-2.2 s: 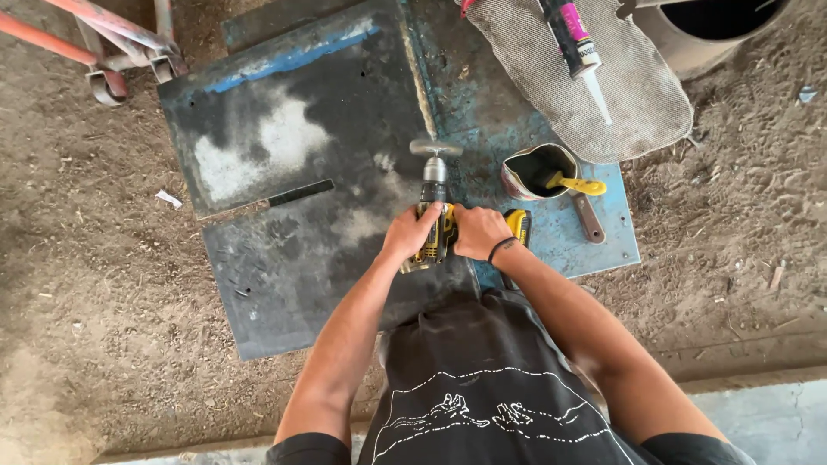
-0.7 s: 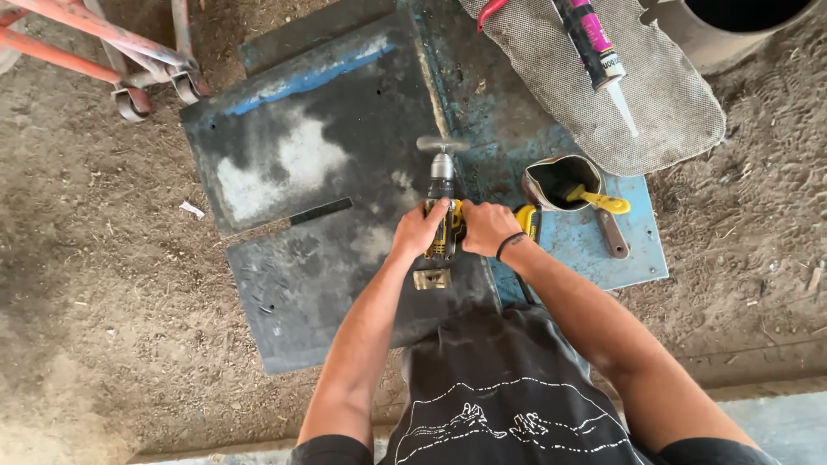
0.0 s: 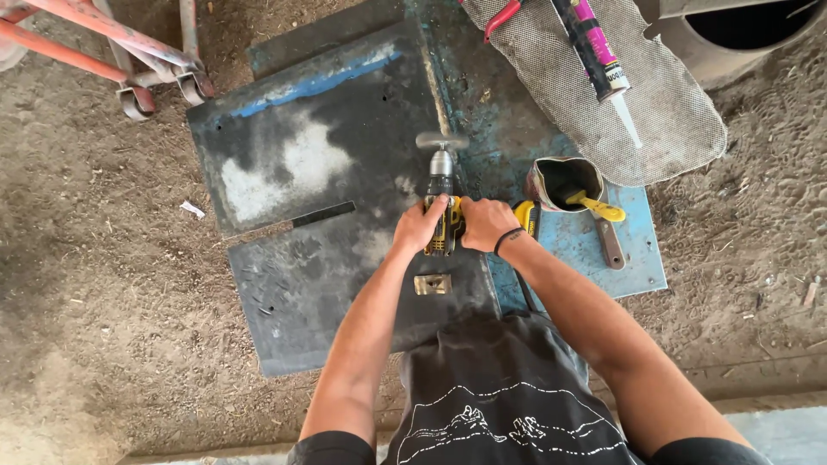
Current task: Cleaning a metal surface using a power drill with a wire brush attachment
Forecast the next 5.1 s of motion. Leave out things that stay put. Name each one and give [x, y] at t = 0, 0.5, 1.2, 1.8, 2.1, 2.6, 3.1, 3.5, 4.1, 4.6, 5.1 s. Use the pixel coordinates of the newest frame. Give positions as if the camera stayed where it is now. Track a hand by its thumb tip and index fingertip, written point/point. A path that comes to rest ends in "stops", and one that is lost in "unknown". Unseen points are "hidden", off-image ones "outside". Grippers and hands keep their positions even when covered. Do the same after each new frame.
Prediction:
left hand: [452, 197]/[434, 207] [449, 182]/[432, 194] [457, 180]/[438, 191] [449, 203]/[438, 213] [448, 196]/[434, 206] [450, 191]/[434, 202] [448, 197]/[434, 208] [454, 204]/[439, 212] [455, 206]/[439, 213] [454, 204]/[437, 213] [445, 181]/[426, 195]

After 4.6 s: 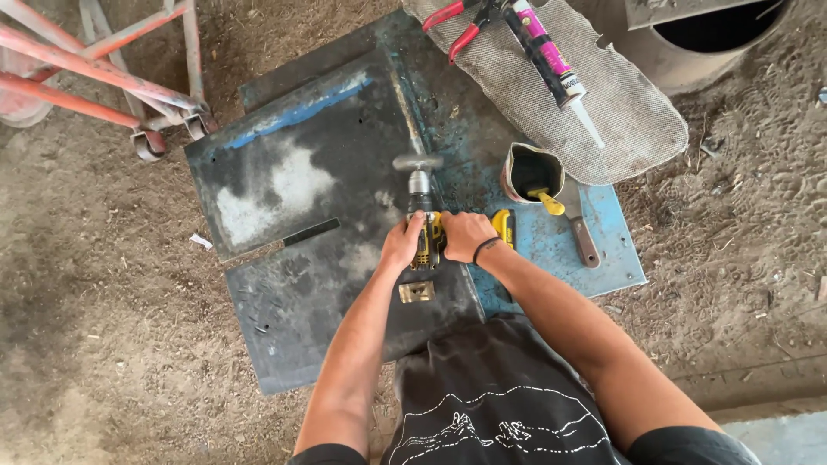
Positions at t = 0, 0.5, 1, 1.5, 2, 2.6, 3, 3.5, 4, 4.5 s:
yellow and black cordless drill with wire brush: [423, 223] [415, 206] [412, 190] [407, 181] [408, 181] [409, 185] [410, 191] [408, 193] [405, 181] [418, 161]
left hand: [427, 211]/[417, 222] [417, 190]/[406, 207] [411, 175]/[407, 195] [405, 163]/[401, 182] [406, 162]/[403, 181] [408, 168]/[406, 190] [410, 177]/[405, 198] [408, 177]/[402, 197] [405, 163]/[401, 185] [422, 137]/[412, 164]
right hand: [451, 245]/[448, 228] [444, 227]/[442, 210] [440, 213]/[437, 197] [436, 204]/[433, 189] [436, 202]/[433, 186] [437, 205]/[434, 191] [439, 213]/[435, 196] [435, 215]/[435, 198] [432, 205]/[432, 189] [438, 191]/[440, 174]

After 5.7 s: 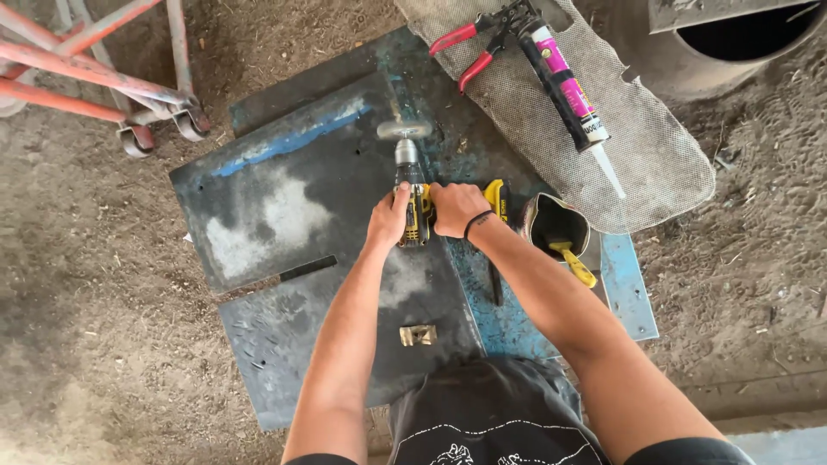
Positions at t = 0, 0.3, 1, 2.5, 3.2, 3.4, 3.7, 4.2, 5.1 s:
yellow and black cordless drill with wire brush: [412, 198] [406, 195] [397, 182] [389, 168] [397, 184] [396, 184] [397, 182] [400, 189] [409, 212]
left hand: [409, 182]/[404, 196] [400, 177]/[395, 193] [393, 163]/[389, 180] [386, 146]/[382, 168] [390, 167]/[387, 185] [394, 168]/[388, 184] [395, 165]/[390, 184] [397, 173]/[392, 191] [407, 199]/[401, 214]
right hand: [442, 219]/[438, 201] [435, 212]/[430, 197] [426, 203]/[424, 183] [421, 187]/[416, 170] [424, 204]/[421, 186] [424, 204]/[421, 188] [425, 202]/[422, 185] [428, 209]/[424, 191] [437, 232]/[433, 215]

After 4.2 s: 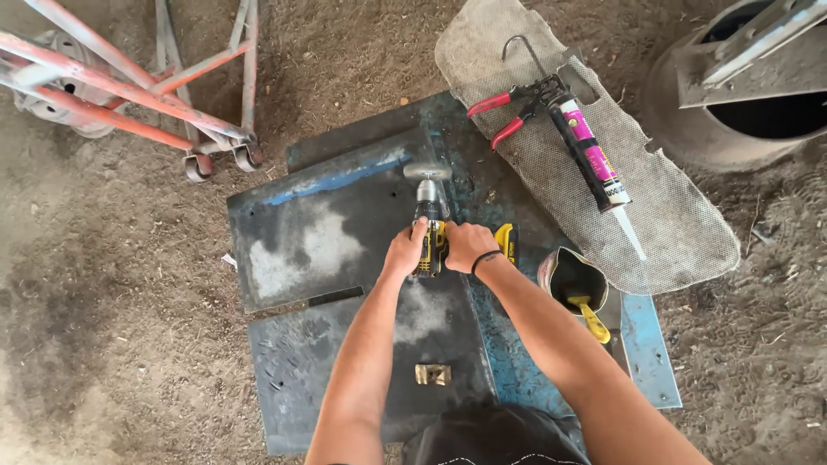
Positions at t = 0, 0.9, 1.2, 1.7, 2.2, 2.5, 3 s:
yellow and black cordless drill with wire brush: [430, 232] [436, 254] [438, 259] [438, 264] [441, 272] [439, 277] [443, 292]
left hand: [429, 218]/[423, 234] [436, 241]/[429, 256] [439, 247]/[431, 261] [439, 252]/[430, 264] [443, 263]/[436, 276] [441, 268]/[432, 284] [445, 283]/[433, 292]
right hand: [454, 253]/[452, 236] [461, 276]/[459, 260] [463, 282]/[461, 266] [464, 286]/[461, 268] [465, 295]/[463, 274] [466, 301]/[462, 279] [469, 317]/[465, 293]

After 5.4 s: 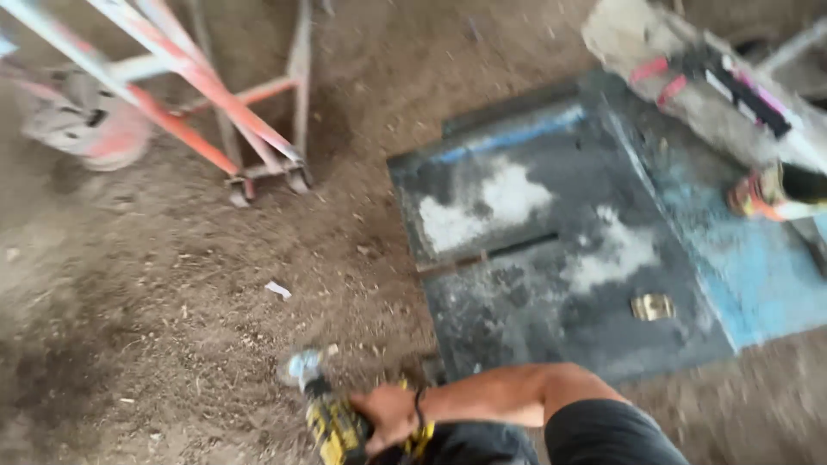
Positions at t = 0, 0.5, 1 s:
yellow and black cordless drill with wire brush: [332, 420] [285, 329] [317, 265]
right hand: [363, 455]/[359, 413] [280, 370]/[291, 316] [295, 281]/[318, 248]

